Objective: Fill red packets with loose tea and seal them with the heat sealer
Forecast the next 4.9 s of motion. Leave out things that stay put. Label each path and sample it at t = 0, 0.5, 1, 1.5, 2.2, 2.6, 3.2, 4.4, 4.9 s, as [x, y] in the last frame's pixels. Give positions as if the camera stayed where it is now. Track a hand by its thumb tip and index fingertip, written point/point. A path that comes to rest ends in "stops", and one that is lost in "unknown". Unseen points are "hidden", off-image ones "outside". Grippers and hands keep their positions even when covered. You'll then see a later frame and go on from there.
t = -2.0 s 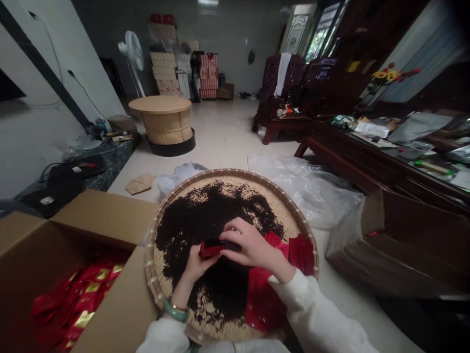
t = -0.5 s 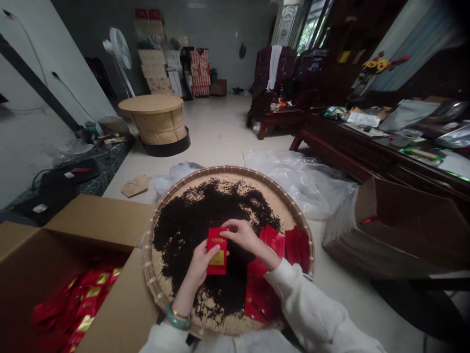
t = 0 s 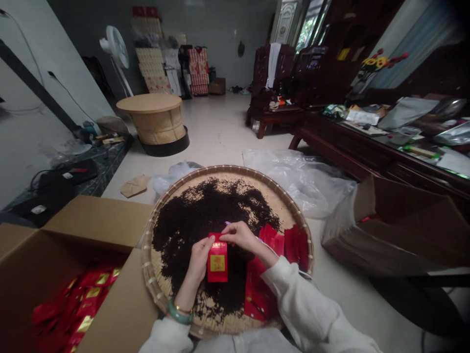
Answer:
red tea packet with gold label: [217, 258] [215, 253] [219, 257] [221, 261] [222, 267] [221, 267] [222, 260] [222, 266] [220, 263]
purple corded heat sealer: [231, 226] [241, 233] [234, 236] [234, 240] [234, 243] [234, 243] [235, 234] [235, 241] [244, 235]
left hand: [217, 237]/[220, 240] [224, 245]/[221, 236] [230, 251]/[227, 244] [215, 236]/[221, 232] [217, 237]/[223, 238] [218, 236]/[224, 238] [211, 236]/[232, 252] [219, 233]/[227, 234] [222, 237]/[223, 240]
right hand: [218, 238]/[221, 238] [233, 237]/[232, 223] [233, 247]/[227, 233] [226, 247]/[221, 236] [218, 243]/[224, 244] [218, 242]/[223, 244] [224, 231]/[228, 239] [221, 240]/[222, 240] [234, 229]/[237, 226]

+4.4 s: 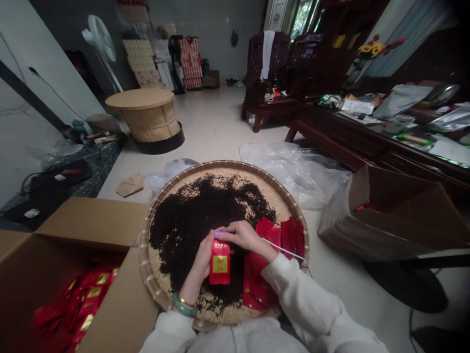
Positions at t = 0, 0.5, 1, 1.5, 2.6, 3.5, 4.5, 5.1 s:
purple corded heat sealer: [231, 236] [241, 229] [245, 231] stops
left hand: [216, 229]/[224, 229] [218, 233]/[220, 235] [219, 234]/[220, 244] [218, 237]/[226, 244] [227, 254]/[227, 252] [223, 248]/[222, 251] [222, 256]/[223, 252] [226, 264]/[229, 253]
right hand: [217, 236]/[219, 235] [231, 224]/[233, 221] [221, 237]/[225, 243] [220, 235]/[226, 240] [232, 242]/[224, 227] [227, 253]/[231, 259] unknown

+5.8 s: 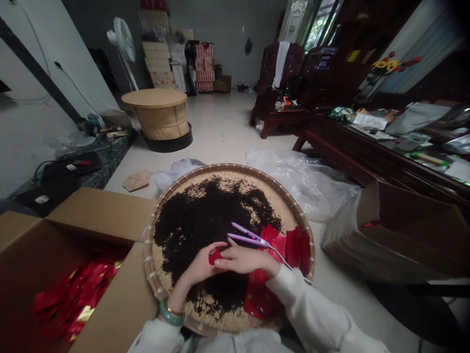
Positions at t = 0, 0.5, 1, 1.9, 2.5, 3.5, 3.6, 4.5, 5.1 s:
red tea packet with gold label: [215, 258] [199, 260] [176, 252] [186, 254] [204, 232] [209, 238] [209, 238] [206, 240] [207, 255]
handful of loose dark tea: hidden hidden hidden [220, 228] [229, 222] [217, 225] [216, 226] hidden hidden
left hand: [227, 269]/[228, 245] [200, 259]/[208, 240] [176, 249]/[170, 229] [191, 252]/[187, 252] [208, 234]/[204, 234] [216, 237]/[214, 238] [215, 237]/[213, 238] [203, 239]/[207, 239] [201, 237]/[202, 244]
right hand: [214, 264]/[224, 271] [219, 222]/[211, 224] [187, 280]/[182, 250] [223, 215]/[215, 217] [233, 206]/[228, 211] [227, 204]/[218, 210] [227, 204]/[216, 212] [209, 241]/[207, 237] [212, 247]/[215, 242]

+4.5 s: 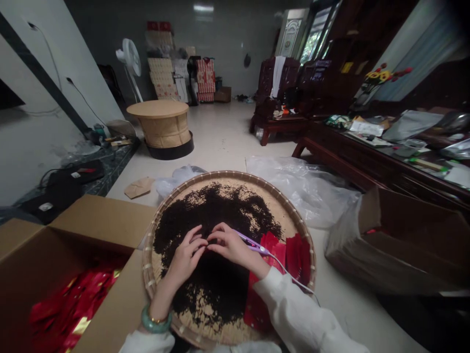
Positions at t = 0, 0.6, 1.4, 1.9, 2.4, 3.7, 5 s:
red tea packet with gold label: [206, 247] [206, 262] [218, 261] [219, 260] [217, 267] [220, 261] [226, 270]
purple corded heat sealer: [250, 243] [250, 243] [250, 243] [250, 243] [250, 243] [247, 241] [238, 246]
left hand: [203, 246]/[207, 246] [201, 244]/[202, 250] [214, 248]/[224, 248] [227, 269]/[225, 261] [230, 262]/[226, 255] [230, 254]/[227, 248] [238, 261]/[234, 257]
right hand: [209, 248]/[207, 244] [212, 254]/[215, 249] [217, 254]/[228, 256] [220, 248]/[228, 252] unknown

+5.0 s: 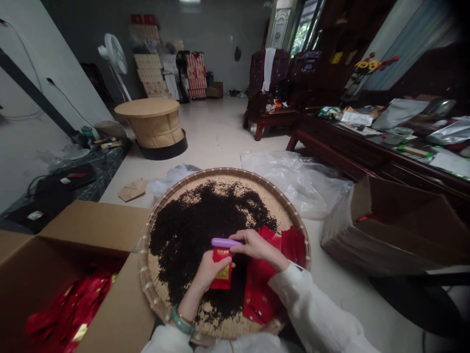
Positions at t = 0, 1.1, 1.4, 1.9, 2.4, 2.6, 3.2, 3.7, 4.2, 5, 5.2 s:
red tea packet with gold label: [222, 268] [220, 273] [220, 273] [220, 275] [222, 277] [222, 274] [223, 275] [225, 281] [84, 268] hidden hidden
purple corded heat sealer: [233, 243] [234, 246] [234, 246] [234, 247] [236, 250] [236, 249] [242, 242] [247, 242] stops
left hand: [234, 257]/[230, 254] [218, 241]/[224, 244] [218, 241]/[224, 245] [218, 242]/[224, 245] [220, 244]/[227, 247] [221, 244]/[228, 246] [215, 241]/[229, 251] [219, 245]/[237, 274] [55, 297]/[105, 233] [239, 269]/[239, 264] [235, 262]/[232, 260]
right hand: [229, 251]/[225, 245] [226, 253]/[223, 246] [226, 253]/[223, 247] [227, 253]/[223, 247] [223, 251]/[225, 249] [223, 249]/[225, 248] [228, 242]/[228, 238] [222, 250]/[231, 258] [256, 275]/[251, 267] [242, 254]/[237, 257] [234, 253]/[227, 238]

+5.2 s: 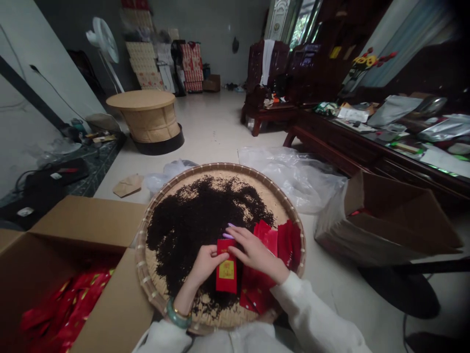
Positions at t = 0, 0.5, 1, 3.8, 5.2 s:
red tea packet with gold label: [227, 266] [224, 271] [220, 269] hidden [201, 238]
left hand: [232, 256]/[230, 254] [230, 256]/[229, 255] [222, 250]/[221, 257] unknown
right hand: [231, 247]/[224, 232] [226, 249]/[227, 252] [230, 260]/[229, 264] [195, 270]/[198, 257] [226, 207]/[205, 214]

